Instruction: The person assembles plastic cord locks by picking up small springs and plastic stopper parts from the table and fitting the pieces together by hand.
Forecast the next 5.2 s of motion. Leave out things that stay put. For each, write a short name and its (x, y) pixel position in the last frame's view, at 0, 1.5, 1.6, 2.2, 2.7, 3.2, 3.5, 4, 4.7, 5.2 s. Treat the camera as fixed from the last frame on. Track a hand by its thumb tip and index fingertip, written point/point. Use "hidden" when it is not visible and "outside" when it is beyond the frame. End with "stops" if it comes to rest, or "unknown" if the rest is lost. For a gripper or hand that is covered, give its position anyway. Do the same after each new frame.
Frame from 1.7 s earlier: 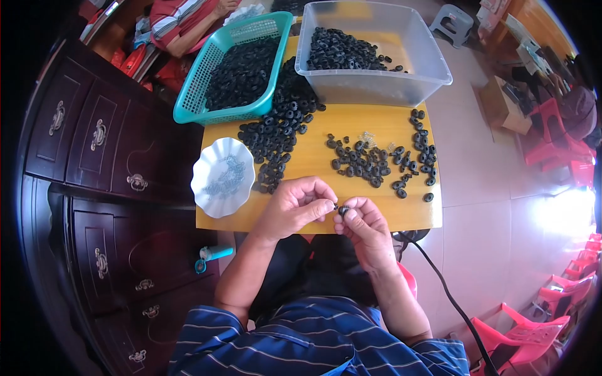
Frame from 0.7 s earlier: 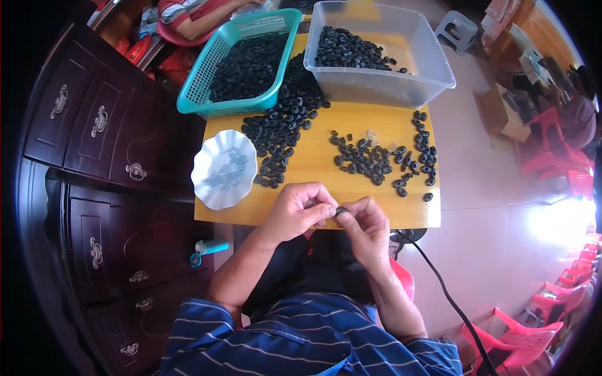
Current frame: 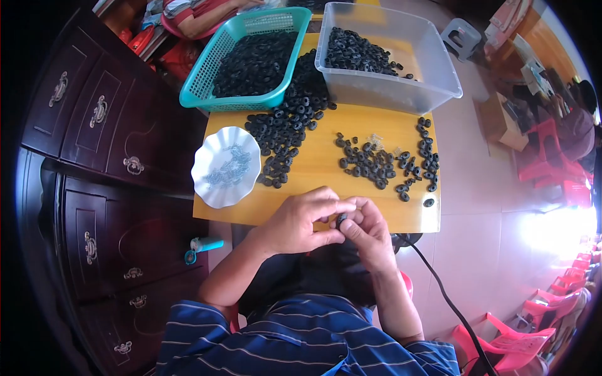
black oval cord lock body: (340, 220) (310, 184) (313, 168) hidden hidden hidden hidden hidden hidden hidden
left hand: (343, 235)/(352, 211) (310, 205)/(306, 181) (310, 204)/(305, 180) (313, 208)/(311, 199) (310, 204)/(310, 197) (310, 204)/(309, 197) (311, 204)/(309, 196) (310, 203)/(309, 196) (309, 203)/(309, 197) (301, 187)/(301, 172)
right hand: (348, 220)/(344, 206) (315, 182)/(314, 169) (316, 170)/(315, 159) (238, 69)/(244, 60) (361, 126)/(362, 123) (389, 137)/(389, 134) (385, 141)/(388, 137) (379, 134)/(381, 132) (337, 142)/(342, 139) (312, 174)/(319, 171)

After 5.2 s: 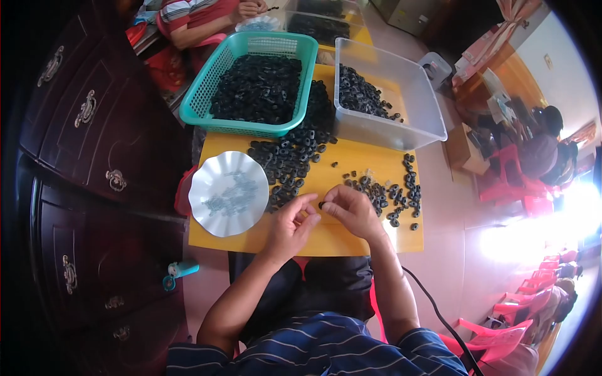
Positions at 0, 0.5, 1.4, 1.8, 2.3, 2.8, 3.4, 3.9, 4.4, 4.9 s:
black oval cord lock body: (322, 205) (318, 214) (304, 204) (313, 209) (313, 214) (311, 214) (316, 214) stops
small black cord lock plunger: (334, 164) (334, 164) (323, 195) (318, 209) (319, 215) (330, 215) stops
left hand: (318, 217)/(318, 203) (317, 216)/(317, 212) (297, 203)/(302, 199) (314, 213)/(312, 207) (314, 216)/(315, 205) (316, 217)/(316, 211) stops
right hand: (327, 206)/(331, 203) (324, 209)/(325, 208) (337, 168)/(337, 168) (326, 206)/(319, 208) (326, 214)/(322, 214) (337, 214)/(333, 212) (336, 217)/(333, 214) (332, 222)/(330, 219) stops

